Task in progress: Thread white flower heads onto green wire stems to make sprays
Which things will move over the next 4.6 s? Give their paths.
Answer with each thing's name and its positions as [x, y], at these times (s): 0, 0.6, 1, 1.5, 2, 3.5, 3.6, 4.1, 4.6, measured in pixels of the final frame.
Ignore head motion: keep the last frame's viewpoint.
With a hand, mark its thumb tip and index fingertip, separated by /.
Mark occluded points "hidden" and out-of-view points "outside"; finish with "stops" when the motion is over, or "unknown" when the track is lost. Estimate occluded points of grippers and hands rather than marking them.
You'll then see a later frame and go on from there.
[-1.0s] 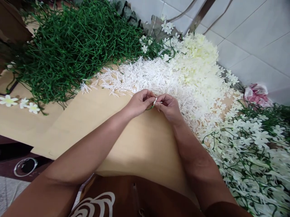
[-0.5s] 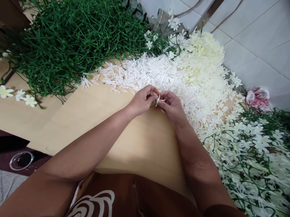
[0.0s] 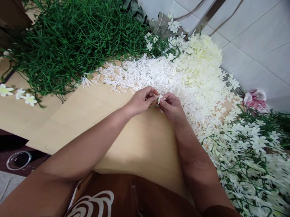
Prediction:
white flower head: [160, 99] [161, 100] [158, 107] [157, 107] [159, 98] hidden hidden hidden hidden
white flower head: hidden hidden hidden hidden hidden hidden [180, 86] [161, 95] [164, 92]
left hand: [156, 98]/[157, 96] [156, 99]/[152, 105] [153, 105]/[152, 110] [153, 106]/[149, 110] [155, 96]/[151, 104] [155, 92]/[157, 92] [157, 95]/[160, 92] [157, 95]/[156, 95] [155, 94]/[154, 90]
right hand: [160, 100]/[161, 101] [159, 101]/[162, 102] [156, 109]/[159, 106] [153, 110]/[158, 107] [156, 100]/[161, 100] [189, 82]/[189, 83] [182, 87]/[180, 88] [165, 96]/[162, 93] [170, 89]/[169, 90]

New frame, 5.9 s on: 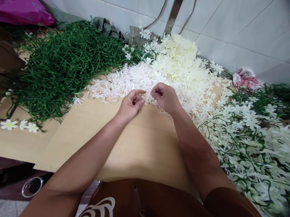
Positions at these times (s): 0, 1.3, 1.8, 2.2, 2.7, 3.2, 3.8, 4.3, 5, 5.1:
green wire stem: hidden [139, 106] [137, 99] [133, 97] [138, 107] [138, 107] [138, 103] [138, 102] [136, 111] [136, 112]
white flower head: hidden [146, 100] [143, 101] [139, 99] [141, 103] [141, 102] [140, 105] [140, 106] [139, 109] [139, 110]
white flower head: [148, 96] [143, 94] [142, 96] [147, 94] [144, 94] [143, 96] [141, 96] [140, 97] [142, 101] [142, 101]
left hand: [147, 100]/[145, 93] [143, 96]/[141, 90] [137, 101]/[135, 101] [131, 90]/[132, 97] [143, 98]/[138, 103] [142, 96]/[135, 102] [144, 95]/[137, 105] [145, 97]/[137, 105] [145, 101]/[139, 107] [145, 100]/[138, 108]
right hand: [152, 93]/[152, 95] [142, 97]/[146, 97] [140, 99]/[145, 98] [148, 92]/[150, 92] [144, 94]/[146, 93] [143, 95]/[145, 95] [140, 98]/[141, 96] [139, 99]/[145, 98] [142, 105]/[145, 103] [142, 105]/[145, 103]

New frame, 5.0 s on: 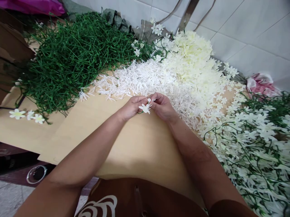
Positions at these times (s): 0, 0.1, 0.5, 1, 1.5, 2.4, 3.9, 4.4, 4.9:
green wire stem: [142, 110] [142, 111] [142, 110] [145, 108] [146, 107] [193, 105] hidden hidden hidden
white flower head: [145, 108] [145, 110] [144, 108] [148, 107] [149, 108] [199, 110] hidden hidden hidden
white flower head: hidden hidden hidden hidden hidden hidden hidden [163, 92] [157, 94]
left hand: [152, 101]/[145, 107] [153, 101]/[144, 108] [153, 100]/[145, 107] [156, 101]/[145, 107] [159, 99]/[145, 107] [152, 92]/[151, 106] [153, 102]/[152, 108] stops
right hand: [149, 105]/[152, 103] [149, 106]/[152, 103] [148, 106]/[152, 103] [149, 106]/[152, 103] [148, 105]/[152, 101] [186, 106]/[185, 101] [163, 73]/[169, 78] [163, 91]/[166, 91] [161, 94]/[157, 93]

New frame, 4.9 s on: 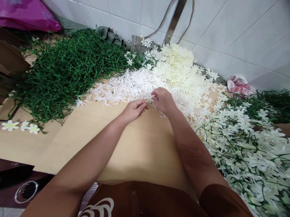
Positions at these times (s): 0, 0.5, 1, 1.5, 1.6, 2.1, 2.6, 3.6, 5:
white flower head: [150, 98] [148, 100] [144, 100] [143, 99] [143, 99] [145, 101] [144, 101] [145, 102] [146, 101]
left hand: [148, 104]/[147, 109] [150, 102]/[145, 101] [143, 100]/[139, 104] [144, 100]/[140, 104] [144, 100]/[140, 104] [143, 103]/[144, 104] [143, 102]/[142, 102] [116, 75]/[115, 74] [146, 103]/[141, 111]
right hand: [154, 98]/[150, 97] [150, 98]/[152, 99] [145, 97]/[147, 96] [145, 99]/[145, 100] [144, 99]/[145, 101] [142, 99]/[148, 100] [143, 101]/[145, 98] [143, 104]/[144, 101] [147, 102]/[149, 102]

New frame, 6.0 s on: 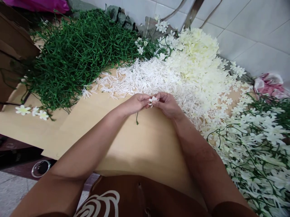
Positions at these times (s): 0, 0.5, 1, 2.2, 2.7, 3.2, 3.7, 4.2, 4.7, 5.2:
green wire stem: [137, 116] [137, 117] [139, 117] [117, 96] [147, 120] [145, 118] [145, 118] [145, 118] [145, 117] [138, 116]
white flower head: [153, 101] [151, 102] [151, 100] [98, 93] [133, 126] stops
white flower head: hidden hidden hidden hidden hidden hidden hidden hidden [174, 79] [161, 89]
left hand: [157, 101]/[150, 106] [154, 102]/[147, 107] [153, 101]/[148, 106] [133, 71]/[133, 74] [158, 106]/[156, 112] [156, 104]/[152, 112] [156, 104]/[154, 111] [157, 104]/[154, 111] [157, 104]/[155, 110] [155, 95]/[155, 98]
right hand: [151, 103]/[155, 102] [149, 107]/[155, 103] [149, 104]/[154, 101] [147, 104]/[148, 102] [164, 97]/[163, 96] [181, 82]/[186, 81] [188, 80]/[190, 78] [188, 76]/[186, 74] [178, 80]/[174, 78] [162, 85]/[165, 87]

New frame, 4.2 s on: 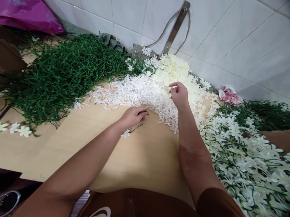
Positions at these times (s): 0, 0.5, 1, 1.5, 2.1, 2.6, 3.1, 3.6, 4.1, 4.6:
green wire stem: [137, 127] [137, 126] [131, 125] [130, 125] [127, 124] [127, 124] [139, 104] [141, 105] [141, 107] [125, 128]
white flower head: [126, 134] [125, 134] [126, 134] [127, 134] [123, 132] [122, 133] [122, 130] [120, 129] [120, 131] [122, 135]
white flower head: hidden [160, 91] [150, 100] [144, 101] [143, 102] [143, 103] [144, 102] [144, 105] [143, 106] [145, 111]
left hand: [147, 113]/[145, 119] [147, 113]/[146, 119] [145, 105]/[145, 108] [144, 104]/[142, 109] [143, 106]/[144, 110] [146, 105]/[143, 111] [140, 106]/[142, 111] [141, 106]/[138, 111] [141, 107]/[138, 112] [143, 111]/[144, 117]
right hand: [170, 89]/[168, 87] [163, 92]/[159, 91] [150, 96]/[153, 98] [145, 99]/[148, 101] [141, 102]/[145, 103] [140, 104]/[144, 105] [145, 102]/[147, 103] [144, 104]/[147, 104] [140, 109]/[146, 107] [141, 114]/[147, 113]

